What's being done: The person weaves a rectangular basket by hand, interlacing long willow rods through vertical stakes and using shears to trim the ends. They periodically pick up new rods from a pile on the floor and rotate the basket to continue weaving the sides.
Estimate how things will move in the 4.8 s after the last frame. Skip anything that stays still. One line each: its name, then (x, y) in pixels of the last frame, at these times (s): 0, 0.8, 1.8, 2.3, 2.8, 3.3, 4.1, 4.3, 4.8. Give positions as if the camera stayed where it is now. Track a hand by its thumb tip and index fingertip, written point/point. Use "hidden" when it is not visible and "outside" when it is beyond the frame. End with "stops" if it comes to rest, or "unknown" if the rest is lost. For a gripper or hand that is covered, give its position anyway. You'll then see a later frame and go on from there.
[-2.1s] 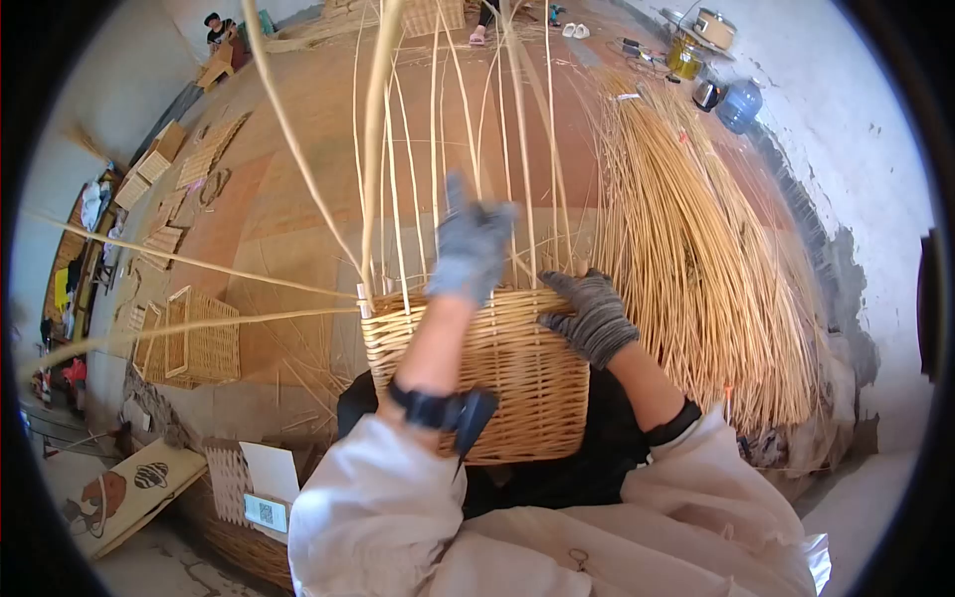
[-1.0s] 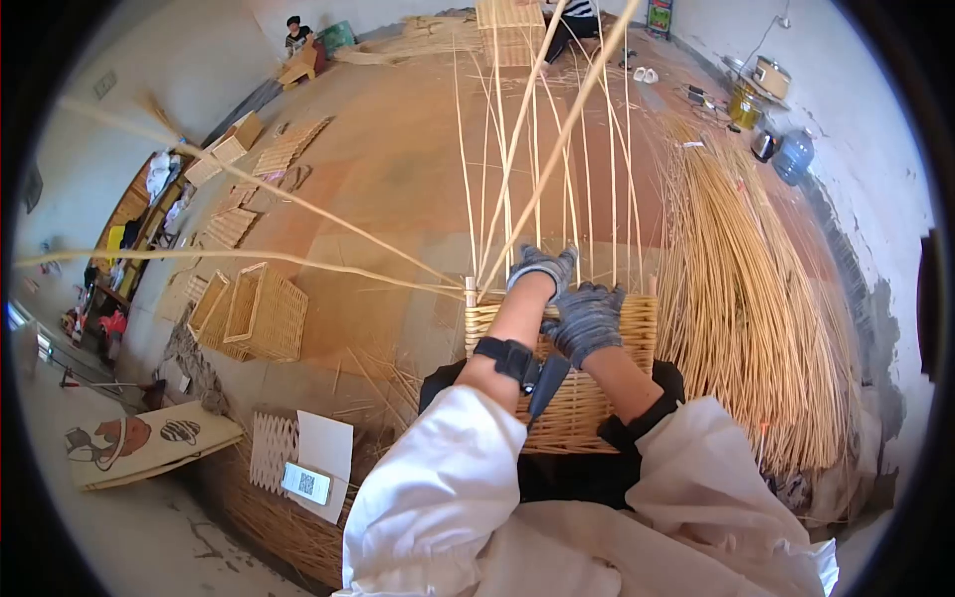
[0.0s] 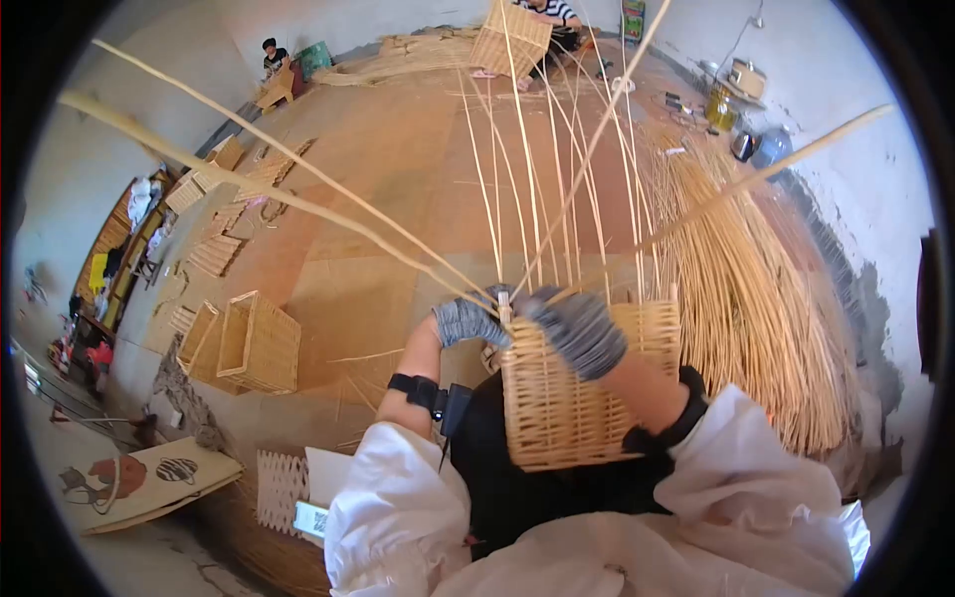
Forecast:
purple-handled shears: hidden hidden (731, 453) (733, 429) (735, 396) (694, 390) (590, 330) (607, 325) (596, 316)
long willow rod: (716, 197) (597, 290) (730, 263) (730, 263) (730, 263) (730, 263) (691, 243) (381, 181) (358, 303)
left hand: (501, 336)/(508, 310) (530, 295)/(515, 285) (576, 318)/(543, 296) (584, 315)/(548, 293) (744, 407)/(733, 389) (686, 438)/(681, 433) (630, 269)/(631, 256) (579, 282)/(577, 276) (544, 288)/(545, 290)
right hand: (521, 319)/(519, 319) (593, 262)/(593, 253) (752, 417)/(751, 415) (712, 453)/(720, 443) (792, 395)/(782, 390) (691, 412)/(684, 389) (626, 341)/(634, 351) (660, 330)/(658, 312) (640, 320)/(641, 297)

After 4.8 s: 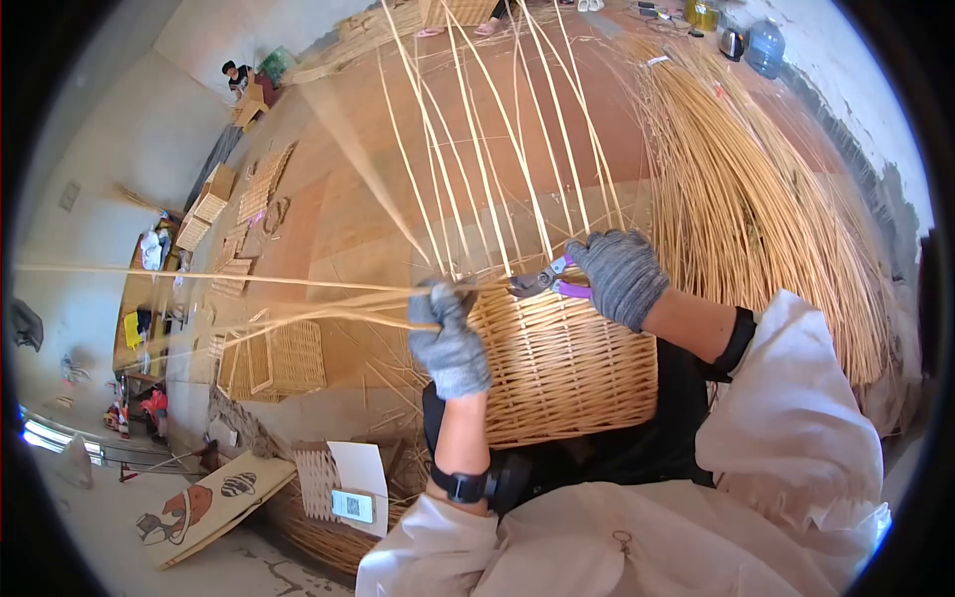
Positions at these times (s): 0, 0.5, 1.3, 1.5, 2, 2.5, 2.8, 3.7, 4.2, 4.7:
rectangular wicker basket: (555, 358) (551, 350) (555, 343) (558, 350) (542, 353) (553, 353) (554, 351) (553, 347) (542, 346) (536, 343)
purple-handled shears: (549, 279) (694, 248) hidden hidden hidden hidden hidden hidden hidden hidden
long willow rod: (321, 316) (249, 547) hidden hidden hidden hidden hidden hidden hidden hidden
long willow rod: (209, 346) (209, 346) (261, 367) (399, 145) (390, 133) (604, 146) (648, 111) (712, 146) (720, 212) (659, 238)
left hand: (439, 284)/(446, 283) (298, 486)/(294, 464) (431, 318)/(437, 300) (454, 310)/(442, 298) (460, 281)/(456, 276) (440, 306)/(414, 283) (481, 250)/(462, 241) (587, 253)/(538, 232) (639, 283)/(608, 249) (688, 252)/(685, 247)
right hand: (586, 283)/(585, 255) (690, 279)/(701, 261) (369, 343)/(368, 322) (464, 292)/(462, 282) (466, 209)/(466, 201) (552, 233)/(548, 228) (550, 237)/(547, 228) (642, 205)/(636, 198) (634, 251)/(634, 242) (653, 251)/(639, 241)

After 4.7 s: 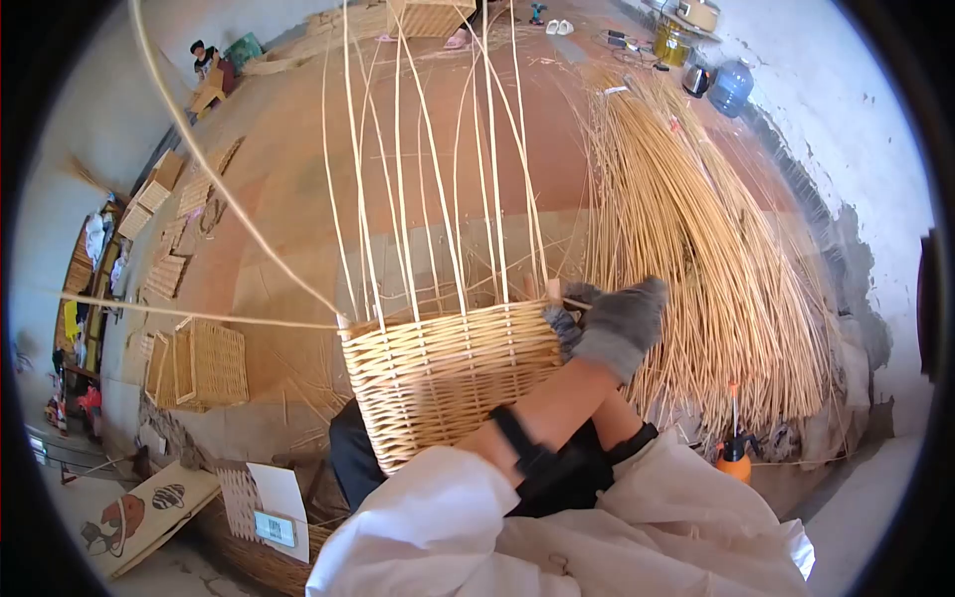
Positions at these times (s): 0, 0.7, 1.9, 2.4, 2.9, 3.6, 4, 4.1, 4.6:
rectangular wicker basket: (452, 381) (482, 386) (504, 373) (503, 376) (488, 378) (491, 389) (467, 386) (462, 391) (460, 399)
long willow rod: (579, 304) (582, 161) hidden (596, 116) (382, 258) (349, 312) (417, 156) (373, 146) (320, 408)
left hand: (618, 301)/(615, 295) (549, 245)/(534, 238) (561, 316)/(531, 271) (578, 309)/(557, 272) (467, 279)/(466, 276) (386, 304)/(389, 300) (409, 254)/(403, 226) (403, 253)/(385, 223) (376, 353)/(351, 328)
right hand: (579, 298)/(565, 286) (538, 279)/(546, 278) (656, 243)/(661, 225) (580, 254)/(573, 231) (528, 321)/(522, 285) (522, 330)/(529, 304) (438, 344)/(455, 299) (432, 350)/(447, 305) (389, 307)/(393, 297)

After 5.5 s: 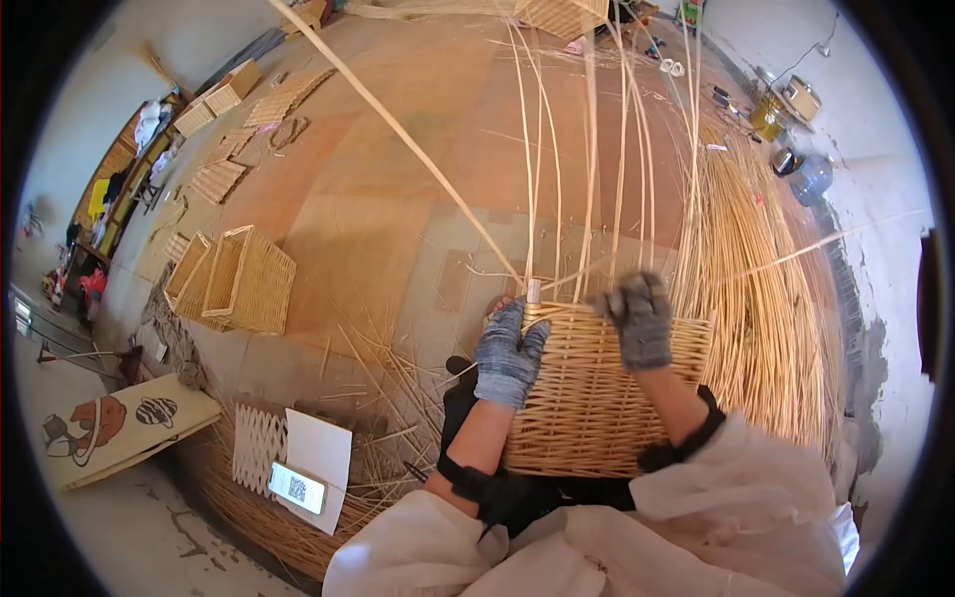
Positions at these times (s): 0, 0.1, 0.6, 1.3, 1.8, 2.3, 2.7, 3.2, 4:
rectangular wicker basket: (600, 388) (604, 393) (604, 391) (642, 392) (629, 382) (613, 380) stops
purple-handled shears: (746, 462) (746, 462) (746, 462) (746, 462) (664, 490) (778, 444) (745, 371) (734, 366) (631, 314)
long willow rod: (761, 269) (665, 266) (630, 288) (716, 315) (774, 304) (774, 304) (774, 304) (774, 304) (728, 226)
left hand: (535, 323)/(526, 304) (543, 326)/(531, 304) (587, 300)/(555, 294) (641, 314)/(620, 258) (645, 338)/(625, 299) (746, 457)/(735, 434) (719, 459)/(718, 464) (701, 423)/(697, 407) (686, 255)/(690, 240)
right hand: (631, 267)/(618, 266) (628, 274)/(613, 278) (636, 270)/(635, 262) (764, 333)/(755, 329) (669, 487)/(674, 480) (779, 467)/(773, 468) (746, 401)/(735, 398) (714, 396)/(701, 372) (655, 353)/(653, 363)

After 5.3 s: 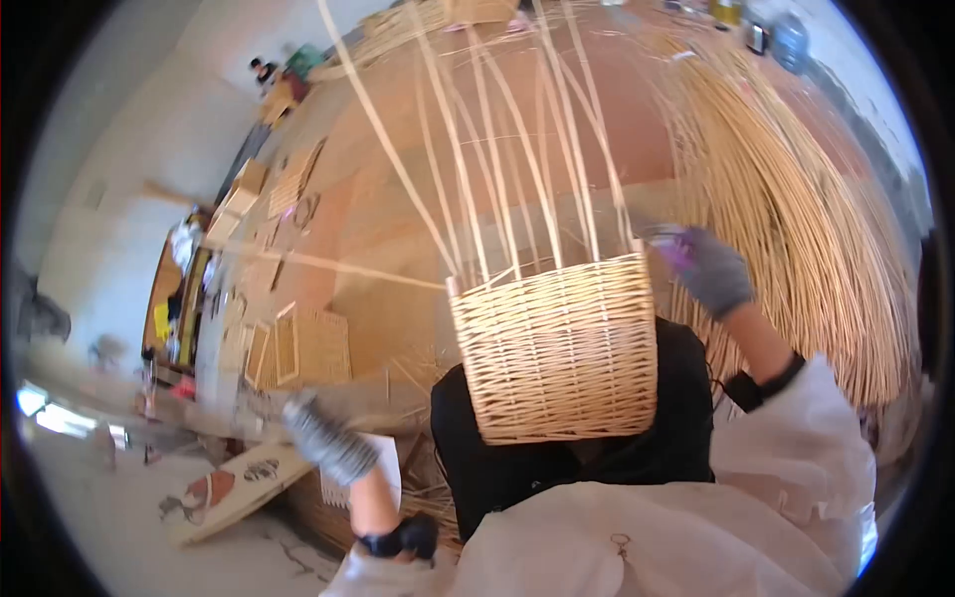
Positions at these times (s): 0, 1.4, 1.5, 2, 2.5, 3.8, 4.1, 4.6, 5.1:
long willow rod: (313, 261) (517, 256) (468, 179) (613, 222) (574, 224) (610, 204) (591, 110) (470, 146) (344, 349)
left hand: (310, 391)/(317, 381) (466, 290)/(462, 282) (468, 283)/(463, 282) (468, 272)/(454, 259) (531, 264)/(519, 267) (615, 236)/(617, 233) (591, 202)/(591, 174) (501, 236)/(498, 220) (422, 315)/(407, 303)
right hand: (668, 253)/(676, 243) (523, 254)/(518, 257) (484, 221)/(490, 203) (588, 233)/(577, 235) (567, 223)/(562, 204) (627, 257)/(637, 237) (602, 293)/(610, 244) (536, 297)/(541, 263) (532, 307)/(538, 261)

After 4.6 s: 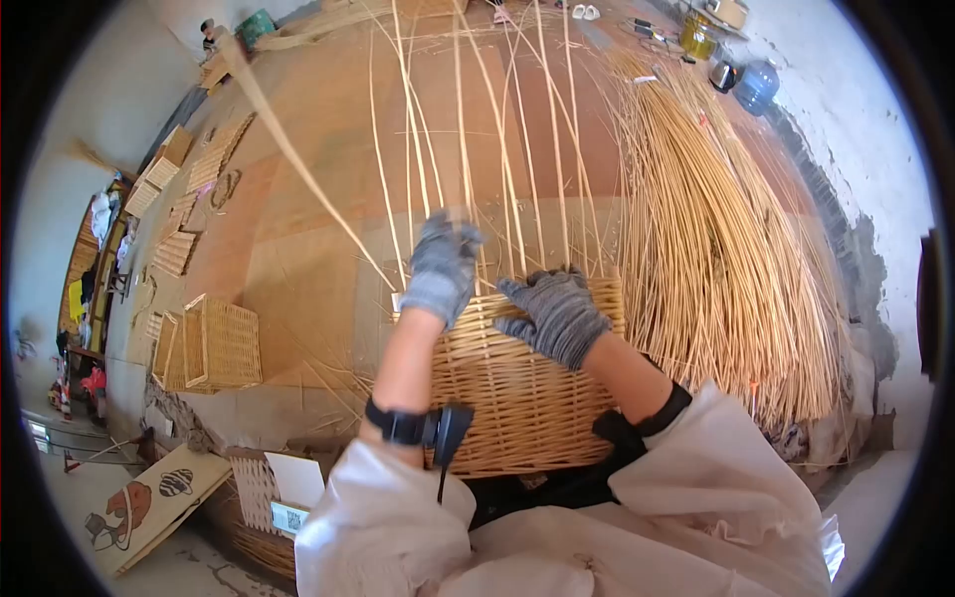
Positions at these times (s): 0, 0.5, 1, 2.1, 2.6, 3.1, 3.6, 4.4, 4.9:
rectangular wicker basket: (515, 381) (511, 384) (499, 380) (444, 377) (470, 368) (518, 377) (512, 387) (521, 372) (586, 363)
long willow rod: (461, 134) (291, 378) (443, 292) (399, 268) (485, 269) (498, 255) (653, 164) (566, 235) (705, 269)
left hand: (469, 247)/(465, 227) (371, 339)/(348, 319) (447, 329)/(421, 297) (420, 321)/(391, 303) (417, 317)/(405, 296) (444, 266)/(426, 258) (502, 328)/(461, 295) (587, 318)/(543, 269) (593, 315)/(547, 277)
right hand: (506, 323)/(510, 282) (498, 333)/(505, 279) (388, 288)/(404, 284) (375, 273)/(378, 277) (446, 216)/(451, 221) (481, 218)/(475, 207) (564, 259)/(561, 252) (581, 201)/(574, 175) (694, 410)/(697, 409)

